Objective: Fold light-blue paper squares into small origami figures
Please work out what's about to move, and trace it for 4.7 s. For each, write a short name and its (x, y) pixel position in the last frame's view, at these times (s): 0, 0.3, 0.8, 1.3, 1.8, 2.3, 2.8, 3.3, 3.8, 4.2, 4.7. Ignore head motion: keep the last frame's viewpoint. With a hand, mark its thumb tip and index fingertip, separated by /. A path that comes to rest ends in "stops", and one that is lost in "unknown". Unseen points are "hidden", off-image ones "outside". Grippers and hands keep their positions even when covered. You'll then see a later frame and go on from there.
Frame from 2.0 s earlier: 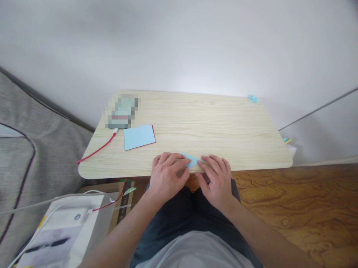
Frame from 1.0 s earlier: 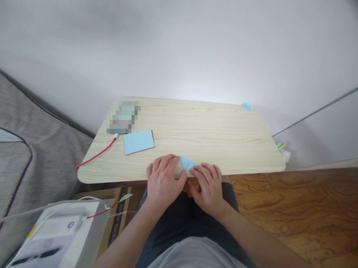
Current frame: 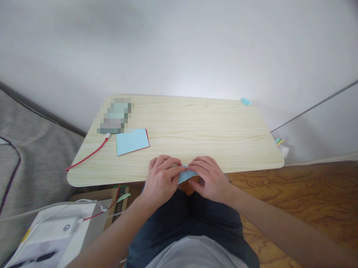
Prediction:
left hand: (179, 170)/(187, 170) (181, 177)/(188, 174) (181, 177)/(185, 173) (178, 174)/(183, 173) (178, 171)/(184, 169) (175, 176)/(187, 175) (175, 177)/(187, 175) (177, 183)/(185, 180) (182, 175)/(183, 172) (182, 175)/(183, 172) (179, 173)/(180, 171)
right hand: (192, 180)/(187, 170) (191, 178)/(189, 174) (190, 177)/(189, 173) (190, 174)/(189, 174) (192, 171)/(192, 171) (193, 169)/(193, 170) (195, 169)/(193, 168) (195, 180)/(191, 176) (193, 172)/(192, 172) stops

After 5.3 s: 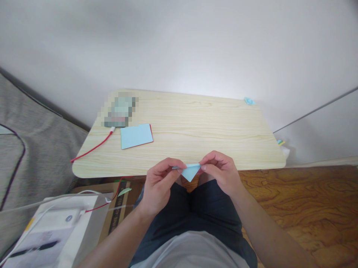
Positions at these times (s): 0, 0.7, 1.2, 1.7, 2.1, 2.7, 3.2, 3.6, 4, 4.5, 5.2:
folded light-blue paper: (190, 171) (191, 169) (191, 169) (192, 172) (192, 172) (192, 172) (193, 173) (193, 174) (192, 172) (190, 165) (191, 156)
left hand: (181, 170)/(184, 168) (182, 172)/(182, 163) (183, 171)/(182, 166) (185, 173)/(185, 169) (185, 174)/(186, 171) (189, 177)/(190, 172) (188, 176)/(189, 175) (188, 172)/(187, 172) (189, 168)/(188, 171) (182, 162)/(181, 166) (184, 161)/(185, 156)
right hand: (200, 166)/(202, 165) (201, 165)/(199, 162) (200, 168)/(198, 163) (198, 171)/(197, 167) (199, 171)/(198, 168) (199, 174)/(196, 172) (199, 175)/(196, 173) (200, 172)/(197, 172) (198, 167)/(195, 168) (200, 162)/(195, 162) (198, 160)/(195, 150)

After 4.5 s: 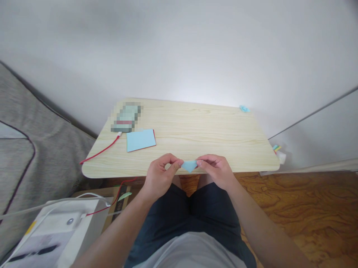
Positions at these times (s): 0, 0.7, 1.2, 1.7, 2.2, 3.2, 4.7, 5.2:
folded light-blue paper: (190, 165) (190, 157) (193, 159) (191, 162) (188, 165) (193, 166) (192, 145) (190, 144)
left hand: (182, 163)/(181, 167) (184, 162)/(185, 158) (187, 168)/(189, 160) (185, 167)/(189, 160) (183, 169)/(189, 161) (186, 168)/(193, 161) (189, 140)/(189, 138) (189, 139)/(188, 138)
right hand: (198, 163)/(194, 163) (197, 161)/(194, 152) (197, 162)/(195, 156) (194, 167)/(194, 160) (195, 166)/(193, 161) (198, 163)/(195, 161) (193, 142)/(190, 140) (195, 143)/(191, 141)

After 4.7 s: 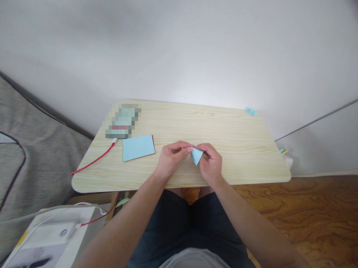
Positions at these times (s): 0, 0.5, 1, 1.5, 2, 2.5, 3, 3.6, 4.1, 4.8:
left hand: (192, 150)/(193, 147) (192, 148)/(192, 146) (196, 149)/(195, 142) (197, 151)/(195, 142) (197, 154)/(195, 151) (198, 153)/(196, 152) (198, 154)/(196, 151) (196, 151)/(195, 149) (200, 157)/(197, 151) (199, 159)/(198, 155)
right hand: (197, 151)/(194, 150) (199, 152)/(195, 150) (198, 151)/(197, 150) (198, 152)/(199, 149) (200, 155)/(200, 152) (200, 154)/(200, 152) (201, 154)/(201, 152) (201, 153)/(199, 152) (203, 152)/(202, 153) (202, 154)/(201, 155)

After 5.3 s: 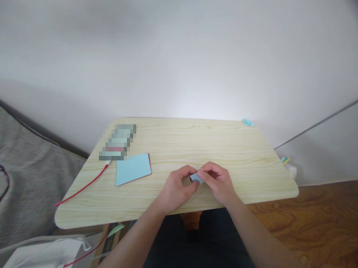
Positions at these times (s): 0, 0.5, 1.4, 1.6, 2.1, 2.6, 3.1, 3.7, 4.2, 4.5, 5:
left hand: (200, 181)/(201, 179) (198, 175)/(199, 176) (193, 178)/(193, 173) (193, 176)/(192, 172) (195, 178)/(194, 171) (195, 179)/(195, 175) (194, 177)/(190, 170) (195, 175)/(194, 173) (196, 177)/(195, 175) stops
right hand: (200, 174)/(201, 176) (197, 173)/(198, 170) (202, 172)/(203, 169) (204, 176)/(202, 170) (204, 176)/(202, 172) (202, 179)/(199, 175) (203, 176)/(204, 174) (202, 177)/(202, 170) (200, 176)/(199, 178) (198, 178)/(195, 178) (203, 175)/(201, 176)

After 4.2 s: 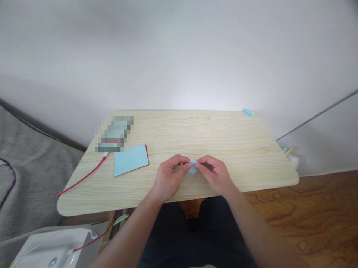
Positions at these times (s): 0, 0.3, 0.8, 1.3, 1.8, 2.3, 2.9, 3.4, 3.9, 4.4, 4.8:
right hand: (196, 165)/(195, 167) (194, 167)/(192, 167) (199, 163)/(197, 165) (198, 165)/(197, 166) (200, 164)/(200, 167) (198, 166)/(201, 167) (198, 168)/(200, 163) (200, 167)/(198, 164) (199, 167)/(200, 164) stops

